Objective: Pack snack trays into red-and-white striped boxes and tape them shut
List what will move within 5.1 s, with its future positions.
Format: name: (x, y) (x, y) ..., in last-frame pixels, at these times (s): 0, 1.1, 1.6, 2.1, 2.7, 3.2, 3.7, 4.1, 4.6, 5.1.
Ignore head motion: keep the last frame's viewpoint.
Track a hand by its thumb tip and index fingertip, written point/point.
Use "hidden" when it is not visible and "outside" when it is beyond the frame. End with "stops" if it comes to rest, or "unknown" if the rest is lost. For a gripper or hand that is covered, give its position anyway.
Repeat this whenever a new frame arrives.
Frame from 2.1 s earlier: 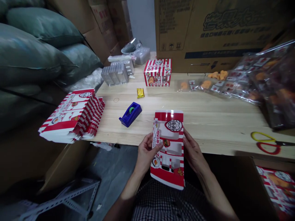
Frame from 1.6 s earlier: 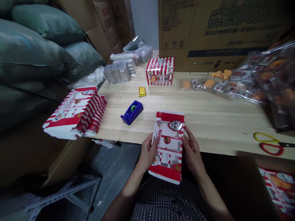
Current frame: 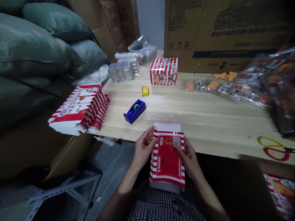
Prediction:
red-and-white striped flat box: (168, 157) (167, 164) (165, 161) (167, 162) (169, 168) (169, 169) (170, 171) stops
left hand: (158, 139)/(155, 126) (155, 143)/(157, 142) (154, 134)/(153, 135) (155, 137)/(155, 135) (156, 140)/(155, 136) (156, 140)/(158, 134) (157, 141)/(159, 137) (159, 140)/(163, 136) (157, 140)/(160, 137) (161, 141)/(163, 137)
right hand: (176, 145)/(180, 132) (181, 142)/(179, 142) (174, 136)/(177, 125) (177, 135)/(177, 131) (176, 139)/(178, 139) (177, 141)/(177, 138) (178, 141)/(176, 138) (174, 140)/(169, 134) (175, 140)/(171, 135) (178, 142)/(174, 135)

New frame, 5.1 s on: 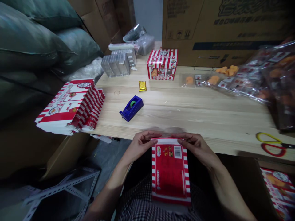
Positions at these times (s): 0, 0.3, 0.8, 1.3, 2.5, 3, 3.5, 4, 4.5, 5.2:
red-and-white striped flat box: (170, 171) (170, 170) (168, 172) (169, 174) (167, 173) (167, 172) (166, 175) (157, 157) (163, 153) (159, 155)
left hand: (159, 140)/(161, 135) (160, 136)/(162, 133) (162, 137)/(159, 139) (166, 140)/(166, 141) (163, 142)/(164, 144) (156, 149)/(157, 140) (154, 147)/(156, 143) (147, 127)/(149, 126) (118, 111)/(117, 109) (122, 114)/(122, 117)
right hand: (177, 140)/(172, 133) (175, 136)/(172, 133) (173, 137)/(171, 135) (177, 140)/(172, 138) (179, 142)/(175, 139) (179, 144)/(178, 141) (177, 144)/(178, 144) (172, 133)/(169, 126) (177, 137)/(176, 135) (174, 139)/(173, 137)

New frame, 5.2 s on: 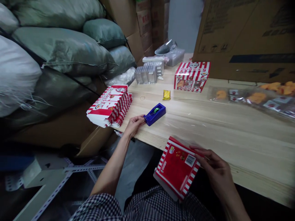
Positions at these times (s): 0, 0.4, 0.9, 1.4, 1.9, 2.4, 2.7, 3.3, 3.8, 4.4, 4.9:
red-and-white striped flat box: (177, 168) (183, 157) (171, 158) (174, 160) (177, 167) (178, 179) (177, 179) (190, 155) (190, 134) (188, 129) (188, 129)
left hand: (146, 117)/(145, 120) (149, 127)/(149, 127) (170, 150)/(157, 132) (171, 149)/(158, 134) (172, 158)/(178, 149) (179, 175)/(181, 168) (177, 174)/(177, 173) (179, 153)/(182, 145) (182, 121)/(184, 115) (179, 133)/(199, 134) unknown
right hand: (197, 155)/(196, 152) (205, 161)/(204, 157) (185, 168)/(179, 162) (187, 167)/(183, 162) (192, 170)/(188, 167) (188, 176)/(186, 166) (187, 176)/(187, 168) (223, 144)/(222, 147) (225, 141)/(224, 139) (196, 135)/(193, 138) (215, 98)/(218, 95)

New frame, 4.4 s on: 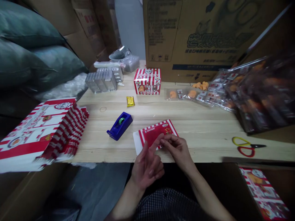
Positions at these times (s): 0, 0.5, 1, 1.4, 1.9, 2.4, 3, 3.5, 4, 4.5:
red-and-white striped flat box: (154, 134) (154, 134) (154, 134) (154, 134) (156, 138) (159, 144) (160, 147) stops
clear plastic snack tray: (177, 94) (176, 94) (186, 88) (160, 129) (92, 171) (114, 170) (110, 175) (120, 161) stops
right hand: (161, 138)/(160, 142) (169, 99)/(171, 96) (196, 83)/(197, 85) (180, 122)/(183, 124) (163, 152)/(148, 128) (163, 156)/(147, 134) (165, 158)/(149, 137) (165, 161)/(149, 140) (161, 162)/(148, 143) (162, 162)/(150, 141)

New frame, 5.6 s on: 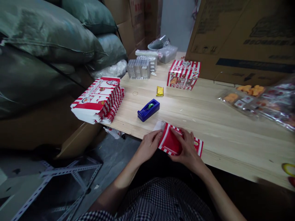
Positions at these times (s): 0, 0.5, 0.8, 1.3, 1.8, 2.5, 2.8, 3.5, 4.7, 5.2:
red-and-white striped flat box: (179, 142) (185, 157) (179, 167) (176, 168) (175, 167) (176, 166) (175, 165) (179, 168) (179, 175) (178, 178)
left hand: (164, 135)/(167, 135) (179, 140)/(190, 133) (180, 155)/(193, 153) (170, 153)/(172, 146) (164, 146)/(164, 142) (166, 152)/(170, 148) (163, 149)/(167, 147) (167, 145)/(168, 147) (175, 151)/(178, 146) (173, 149)/(175, 149)
right hand: (171, 152)/(172, 129) (190, 151)/(199, 131) (190, 152)/(185, 150) (184, 157)/(183, 159) (184, 157)/(183, 159) (190, 157)/(196, 144) (190, 156)/(190, 149) (194, 153)/(194, 154) (189, 154)/(186, 148) (186, 151)/(183, 148)

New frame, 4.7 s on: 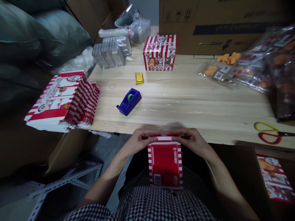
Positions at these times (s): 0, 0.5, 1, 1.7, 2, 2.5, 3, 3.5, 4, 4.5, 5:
red-and-white striped flat box: (165, 162) (165, 164) (164, 165) (164, 168) (164, 163) (167, 164) (167, 166) (164, 159) (165, 163) (163, 162) (159, 150)
left hand: (159, 140)/(162, 134) (158, 138)/(160, 137) (157, 139)/(160, 137) (158, 151)/(163, 142) (158, 145)/(163, 138) (160, 148)/(166, 140) (162, 146)/(169, 140) (121, 104)/(120, 105) (120, 103)/(120, 105) unknown
right hand: (173, 139)/(169, 134) (170, 136)/(168, 135) (173, 139)/(167, 138) (175, 148)/(166, 143) (179, 149)/(182, 128) (179, 136)/(177, 141) (182, 145)/(180, 137) (174, 142)/(170, 139) (174, 145)/(170, 140) (172, 144)/(169, 139) (169, 149)/(159, 143)

